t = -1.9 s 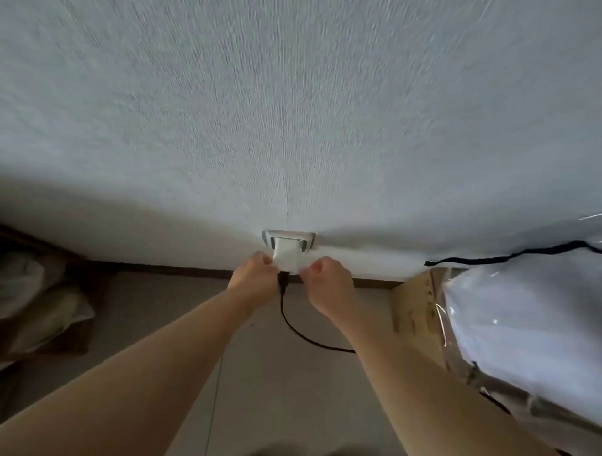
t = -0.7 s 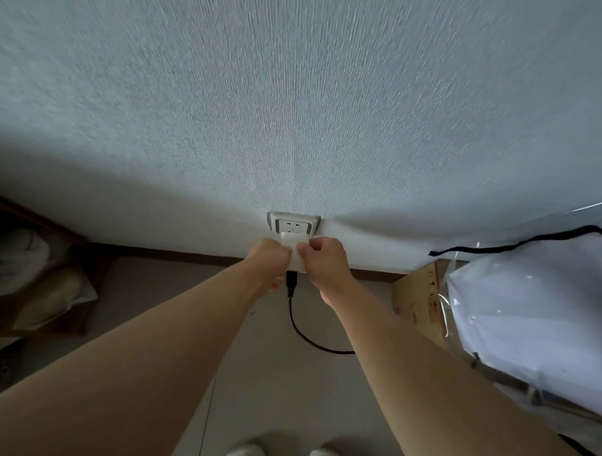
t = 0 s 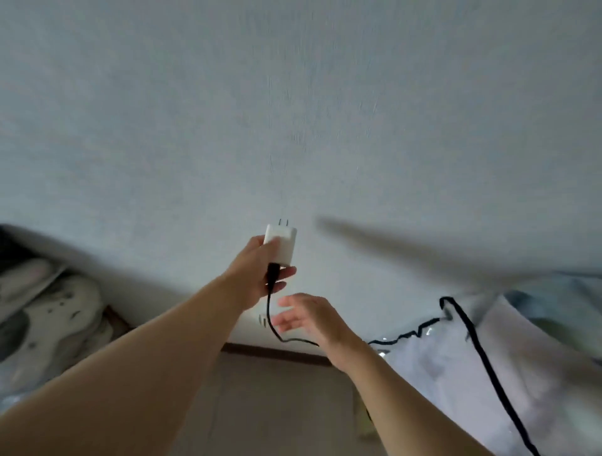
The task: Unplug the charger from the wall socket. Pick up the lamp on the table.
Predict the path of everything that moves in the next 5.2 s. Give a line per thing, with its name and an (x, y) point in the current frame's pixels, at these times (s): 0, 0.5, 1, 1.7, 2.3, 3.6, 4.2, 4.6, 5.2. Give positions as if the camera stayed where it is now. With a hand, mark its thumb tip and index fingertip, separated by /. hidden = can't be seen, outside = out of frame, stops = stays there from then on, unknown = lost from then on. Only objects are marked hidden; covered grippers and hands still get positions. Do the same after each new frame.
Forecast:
white USB charger: (280, 244) (270, 116) (166, 83) hidden hidden hidden hidden outside outside
black lamp cable: (287, 339) (346, 313) hidden hidden hidden hidden hidden hidden outside
left hand: (278, 241)/(282, 240) (277, 92)/(277, 125) (205, 131)/(195, 138) unknown
right hand: (289, 301)/(276, 304) (318, 308)/(310, 308) outside unknown

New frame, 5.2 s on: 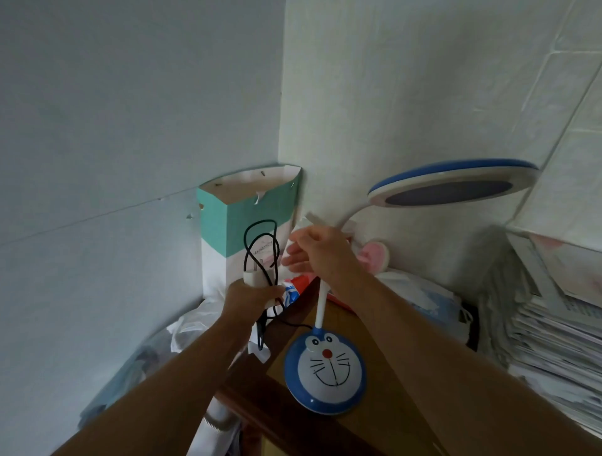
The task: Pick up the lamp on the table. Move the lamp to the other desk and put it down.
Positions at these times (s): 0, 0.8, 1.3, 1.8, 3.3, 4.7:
white USB charger: (258, 283) (257, 283) (261, 284) (299, 282) hidden hidden
blue and white Doraemon desk lamp: (325, 370) (325, 370) (324, 372) (357, 392) hidden hidden
black lamp cable: (262, 263) (263, 267) (269, 269) (309, 268) hidden hidden
left hand: (282, 291)/(272, 287) (280, 297)/(270, 289) (281, 299)/(274, 291) (319, 301)/(313, 293) unknown
right hand: (296, 234)/(287, 243) (316, 283)/(320, 292) (322, 280)/(321, 288) (362, 290)/(366, 294) unknown

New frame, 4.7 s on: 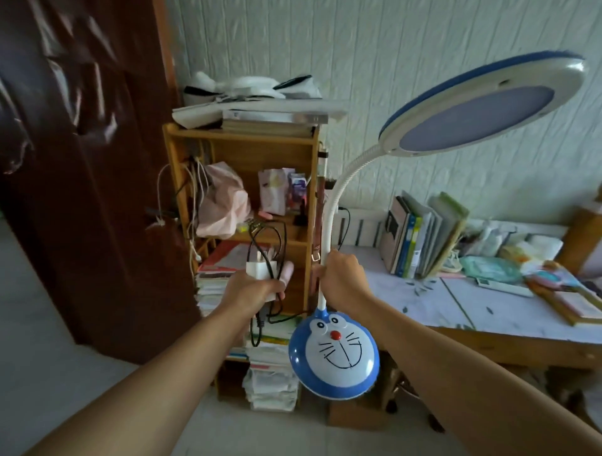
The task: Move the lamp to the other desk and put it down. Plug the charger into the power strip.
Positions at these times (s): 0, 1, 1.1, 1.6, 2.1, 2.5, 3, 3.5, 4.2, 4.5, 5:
white USB charger: (261, 274) (349, 217) (352, 215) (357, 217) (353, 230) (349, 239) (352, 236) (353, 236) (354, 221) (350, 208) (347, 196)
blue and white Doraemon desk lamp: (334, 355) (384, 270) (383, 265) (381, 254) (372, 258) (369, 263) (369, 264) (372, 258) stops
black lamp cable: (269, 262) (354, 210) (357, 209) (359, 210) (354, 222) (350, 231) (351, 229) (355, 228) (369, 221) (370, 213) (356, 212)
left hand: (287, 286)/(281, 295) (362, 226)/(356, 226) (365, 224)/(356, 220) (366, 223)/(363, 218) (362, 232)/(355, 229) (359, 240)/(350, 238) (360, 239)/(355, 234) (363, 237)/(354, 233) (366, 220)/(358, 220) (364, 202)/(349, 205) (357, 189)/(350, 191)
right hand: (317, 261)/(325, 267) (379, 218)/(383, 221) (379, 217)/(382, 219) (373, 217)/(373, 219) (363, 224)/(363, 226) (360, 233)/(360, 234) (358, 234)/(357, 235) (364, 227)/(364, 233) (373, 218)/(374, 223) (369, 197)/(360, 196) (353, 184)/(351, 188)

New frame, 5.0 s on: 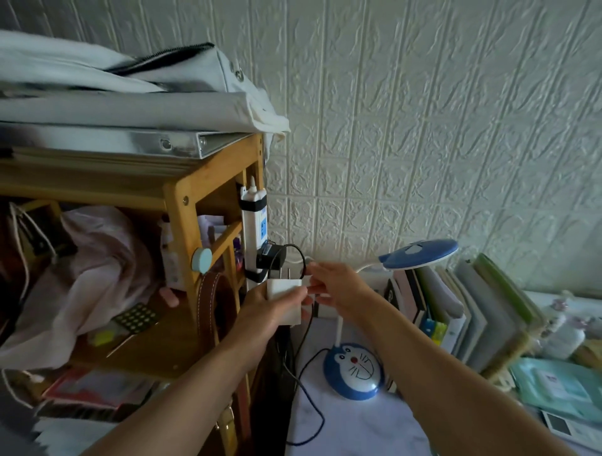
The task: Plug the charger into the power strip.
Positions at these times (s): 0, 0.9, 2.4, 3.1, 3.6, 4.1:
white USB charger: (285, 300) (278, 266) (282, 234) (278, 232) (272, 231) (287, 234)
black lamp cable: (306, 334) (336, 322) (344, 315) (341, 313) (339, 316) (339, 318)
left hand: (306, 288)/(296, 284) (292, 243)/(288, 249) (284, 254)/(274, 237) (278, 246)/(268, 233) (277, 243)/(269, 229) (292, 247)/(292, 220)
right hand: (307, 265)/(303, 273) (342, 291)/(338, 292) (289, 234)/(292, 226) (283, 232)/(286, 224) (277, 230)/(282, 224) (308, 245)/(313, 228)

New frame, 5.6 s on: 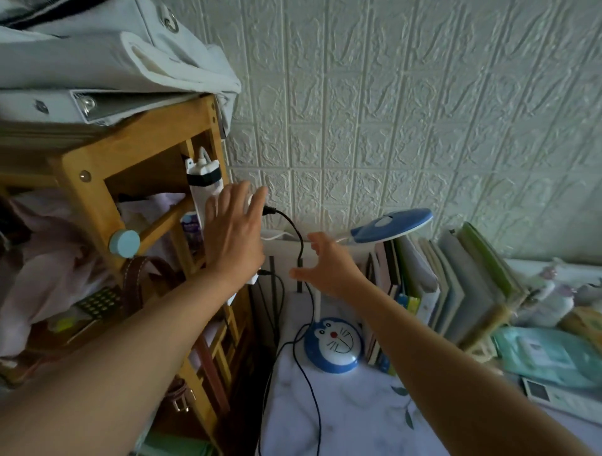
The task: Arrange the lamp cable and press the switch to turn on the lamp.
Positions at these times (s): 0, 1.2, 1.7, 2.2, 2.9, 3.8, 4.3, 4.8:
white USB charger: (250, 206) (235, 209) stops
black lamp cable: (309, 301) (299, 342) (292, 340) (257, 321) (279, 324) (274, 337) (284, 343) (272, 327)
left hand: (254, 245)/(262, 192) (274, 410)/(292, 381) (257, 407)/(261, 398) (224, 404)/(226, 393) (283, 433)/(284, 406) (263, 414)/(258, 384) (267, 380)/(259, 357) (251, 365)/(252, 364)
right hand: (288, 270)/(306, 233) (298, 347)/(308, 338) (306, 331)/(297, 336) (294, 323)/(283, 320) (319, 328)/(309, 321) (304, 341)/(292, 335) (293, 348)/(282, 350) (279, 327)/(277, 329)

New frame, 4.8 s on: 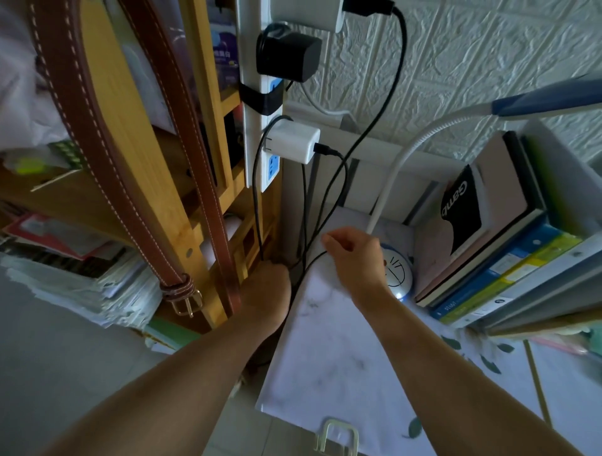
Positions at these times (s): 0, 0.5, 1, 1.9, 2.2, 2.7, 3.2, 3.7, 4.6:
blue and white Doraemon desk lamp: (384, 272) (384, 272) (378, 273) (368, 281) stops
black lamp cable: (315, 235) (340, 226) (352, 193) stops
left hand: (276, 274)/(276, 273) (316, 273)/(312, 255) (368, 286)/(361, 252) (357, 297)/(343, 255) (357, 297)/(343, 251) (347, 303)/(352, 264) (345, 310)/(345, 257) (347, 308)/(349, 256) (342, 306)/(352, 265)
right hand: (324, 237)/(321, 238) (362, 273)/(367, 251) (387, 256)/(395, 243) (372, 267)/(392, 260) (362, 288)/(380, 258) (357, 298)/(369, 258) (352, 333)/(383, 274) (359, 328)/(388, 271) (368, 314)/(369, 260)

